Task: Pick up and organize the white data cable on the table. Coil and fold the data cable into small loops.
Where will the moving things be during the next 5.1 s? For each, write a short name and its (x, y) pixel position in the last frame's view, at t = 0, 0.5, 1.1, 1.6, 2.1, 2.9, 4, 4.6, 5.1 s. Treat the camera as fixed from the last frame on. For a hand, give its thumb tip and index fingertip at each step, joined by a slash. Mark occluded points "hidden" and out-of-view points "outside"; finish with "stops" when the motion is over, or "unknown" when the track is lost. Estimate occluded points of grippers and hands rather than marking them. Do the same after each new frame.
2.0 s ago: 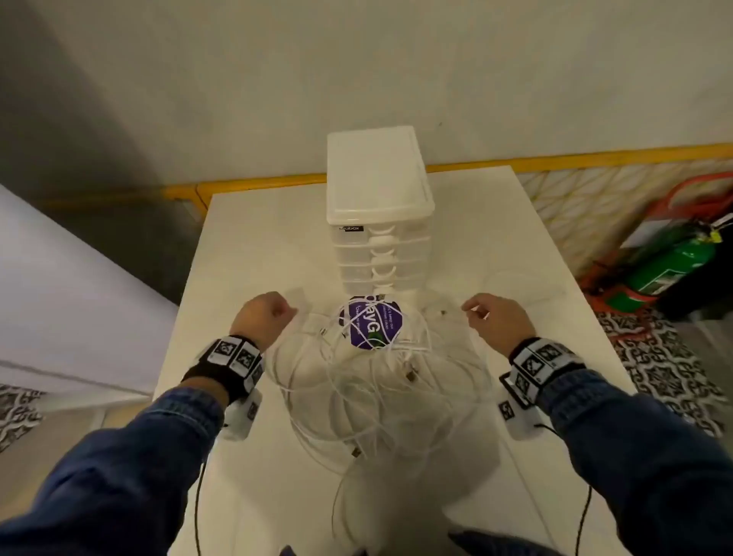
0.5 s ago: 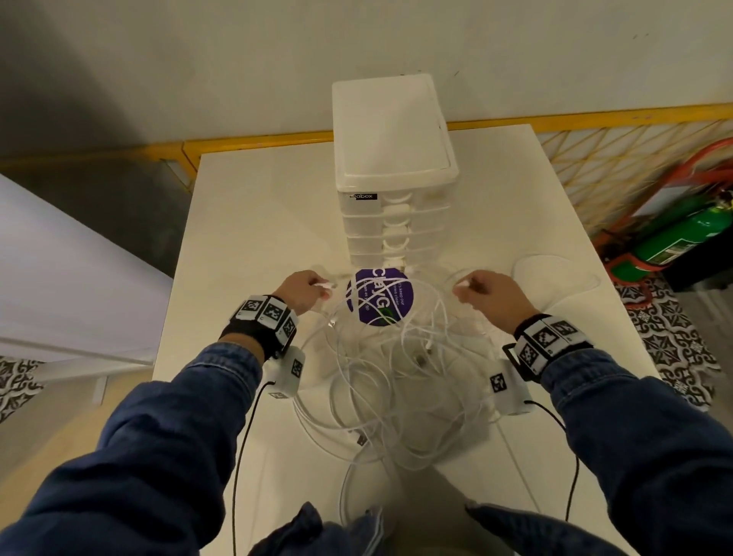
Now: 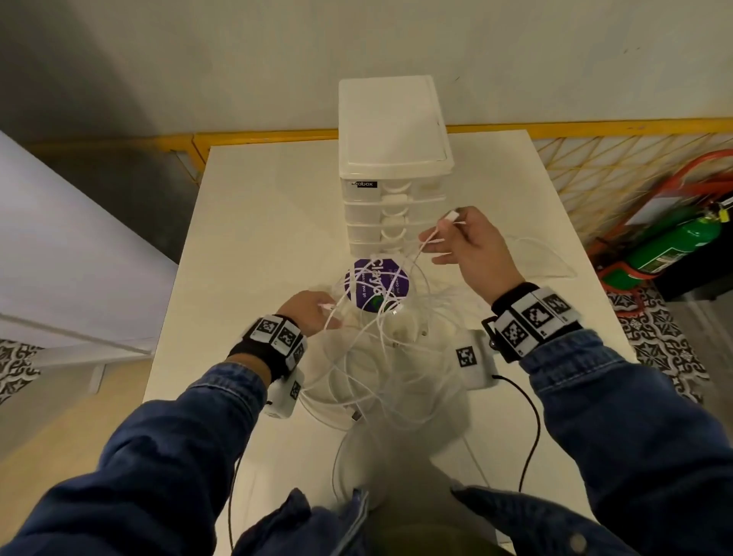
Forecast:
white data cable bunch: (384, 344) (387, 338) (395, 329) (391, 328) (382, 345) (359, 352) (431, 339) (469, 379) (483, 365)
left hand: (343, 324)/(335, 305) (286, 313)/(286, 301) (348, 257)/(355, 260) (341, 258)/(342, 258) (284, 233)/(283, 241) (256, 275)/(271, 284) (403, 189)/(418, 203) (471, 218)/(457, 231) (474, 197)/(479, 238)
right hand: (443, 220)/(443, 225) (570, 215)/(557, 219) (481, 252)/(478, 261) (471, 257)/(472, 266) (458, 328)/(469, 337) (421, 333)/(419, 324) (476, 184)/(462, 206) (458, 251)/(441, 278) (429, 292)/(412, 298)

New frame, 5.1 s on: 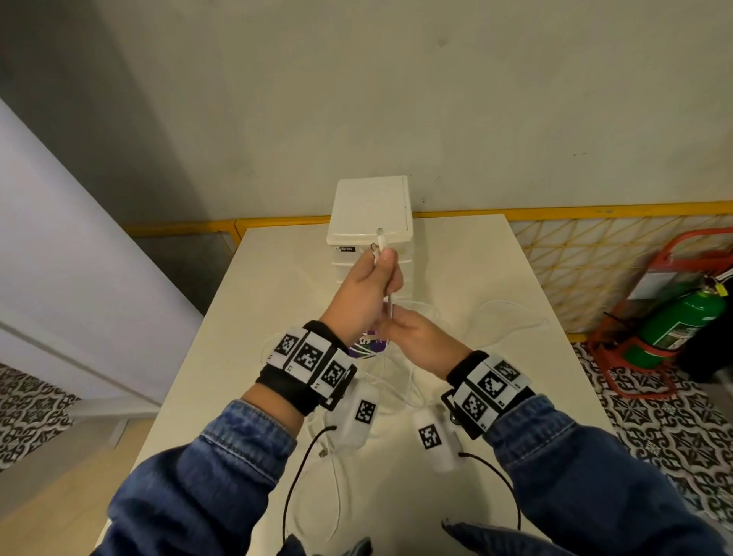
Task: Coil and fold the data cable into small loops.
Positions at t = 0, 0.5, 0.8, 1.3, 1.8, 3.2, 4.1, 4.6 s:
white data cable bunch: (389, 361) (356, 342) (351, 348) (366, 273) (354, 291) (364, 262) (362, 252) (339, 241)
left hand: (389, 246)/(395, 274) (266, 230)/(284, 243) (305, 264)/(297, 253) (345, 282)/(339, 309) (297, 189)/(316, 199) (323, 233)/(322, 261) (338, 247)/(327, 280) (294, 205)/(307, 232)
right hand: (370, 318)/(355, 321) (375, 306)/(364, 320) (364, 286)/(352, 297) (396, 251)/(386, 252) (364, 331)/(364, 345) (406, 338)/(408, 329) (401, 245)/(393, 249) (376, 300)/(370, 321)

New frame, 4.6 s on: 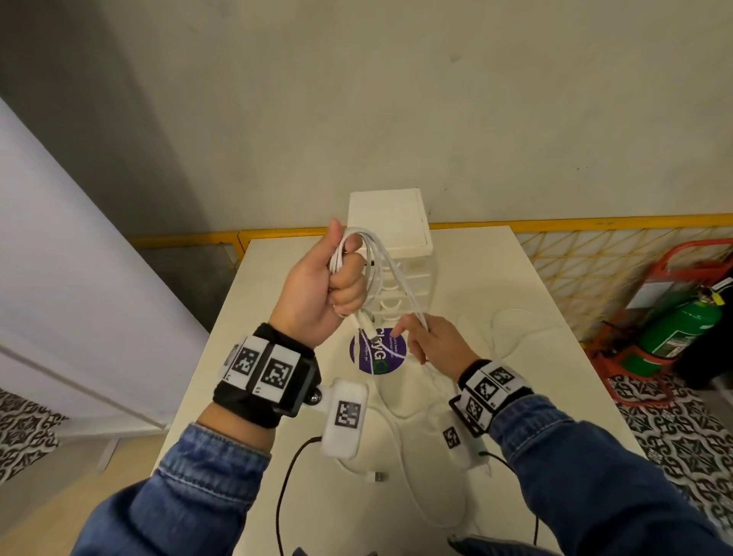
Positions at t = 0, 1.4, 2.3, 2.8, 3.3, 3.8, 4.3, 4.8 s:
white data cable bunch: (372, 258) (388, 276) (378, 261) (318, 259) (367, 279) (351, 273) (336, 264) (388, 293)
left hand: (335, 223)/(352, 252) (375, 262)/(369, 291) (352, 236)/(353, 265) (290, 227)/(299, 253) (345, 263)/(341, 286) (334, 252)/(332, 278) (315, 247)/(316, 271) (393, 312)/(368, 340)
right hand: (402, 316)/(397, 338) (415, 333)/(413, 305) (390, 349)/(391, 316) (404, 398)/(401, 397) (425, 304)/(438, 287) (413, 330)/(410, 333) (431, 330)/(426, 344) (416, 308)/(407, 324)

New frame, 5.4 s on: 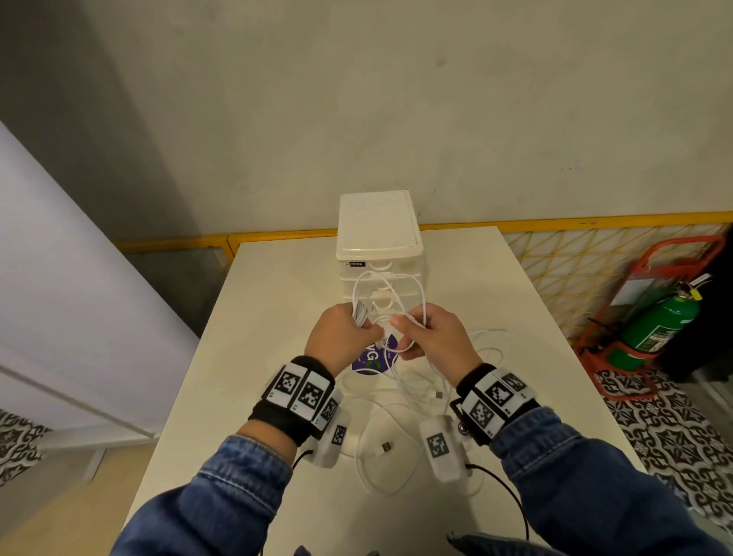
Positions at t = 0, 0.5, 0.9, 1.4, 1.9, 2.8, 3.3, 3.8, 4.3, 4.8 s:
white data cable bunch: (378, 300) (367, 308) (379, 315) (344, 290) (306, 285) (303, 279) (350, 282) (382, 345) (392, 323) (397, 304)
left hand: (375, 327)/(362, 335) (377, 317)/(355, 345) (389, 315)/(361, 351) (316, 253)/(323, 283) (301, 251)/(299, 278) (258, 235)/(271, 246) (387, 297)/(375, 310) (400, 316)/(392, 353) (411, 337)/(391, 354) (382, 264)/(397, 299)
right hand: (393, 319)/(401, 327) (433, 333)/(456, 316) (366, 351)/(380, 284) (394, 338)/(392, 346) (352, 331)/(404, 266) (344, 346)/(335, 357) (362, 353)/(372, 364) (382, 349)/(391, 344) (403, 315)/(405, 319) (403, 312)/(396, 315)

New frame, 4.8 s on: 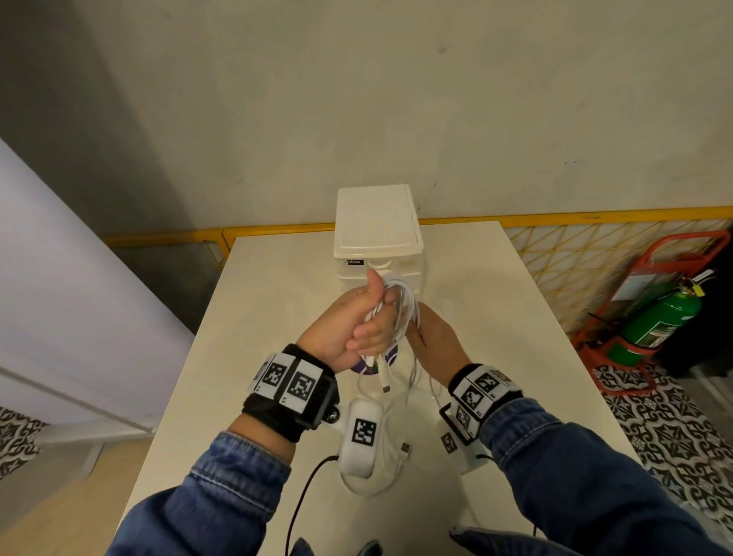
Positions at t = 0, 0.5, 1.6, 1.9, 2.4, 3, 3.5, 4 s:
white data cable bunch: (396, 307) (370, 279) (399, 278) (374, 279) (373, 292) (352, 256) (365, 274) (362, 303)
left hand: (381, 268)/(397, 304) (333, 240)/(363, 269) (387, 239)/(395, 276) (363, 247)/(373, 282) (345, 244)/(366, 285) (391, 254)/(380, 250) (414, 287)/(397, 265) (401, 314)/(381, 331)
right hand: (402, 315)/(395, 316) (415, 315)/(401, 326) (406, 290)/(390, 282) (462, 279)/(394, 289) (408, 315)/(392, 320) (375, 326)/(364, 324) (391, 334)/(387, 336) (389, 357)/(396, 347)

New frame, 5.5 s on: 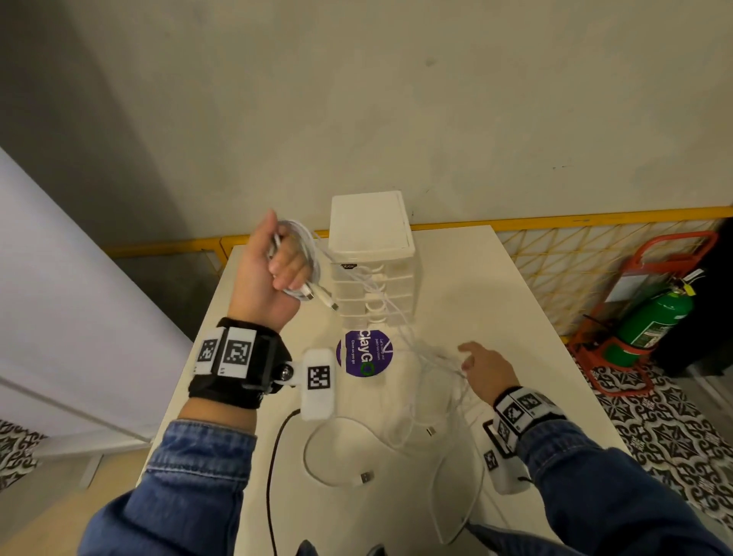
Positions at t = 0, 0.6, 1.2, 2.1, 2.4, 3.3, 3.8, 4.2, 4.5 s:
white data cable bunch: (302, 258) (364, 265) (295, 229) (385, 283) (337, 270) (352, 283) (324, 272) (371, 335) (375, 289)
left hand: (280, 212)/(294, 234) (345, 212)/(359, 239) (267, 184)/(295, 205) (388, 267)/(375, 305) (327, 234)/(328, 258) (356, 266)/(352, 285) (319, 240)/(323, 262) (379, 346)/(379, 355) (365, 258)/(372, 270)
right hand: (470, 365)/(457, 354) (398, 321)/(390, 332) (372, 376)/(373, 378) (423, 314)/(419, 300) (422, 342)/(424, 321) (414, 290)/(424, 272) (414, 300)/(407, 306) (442, 267)/(434, 270) (393, 330)/(394, 339)

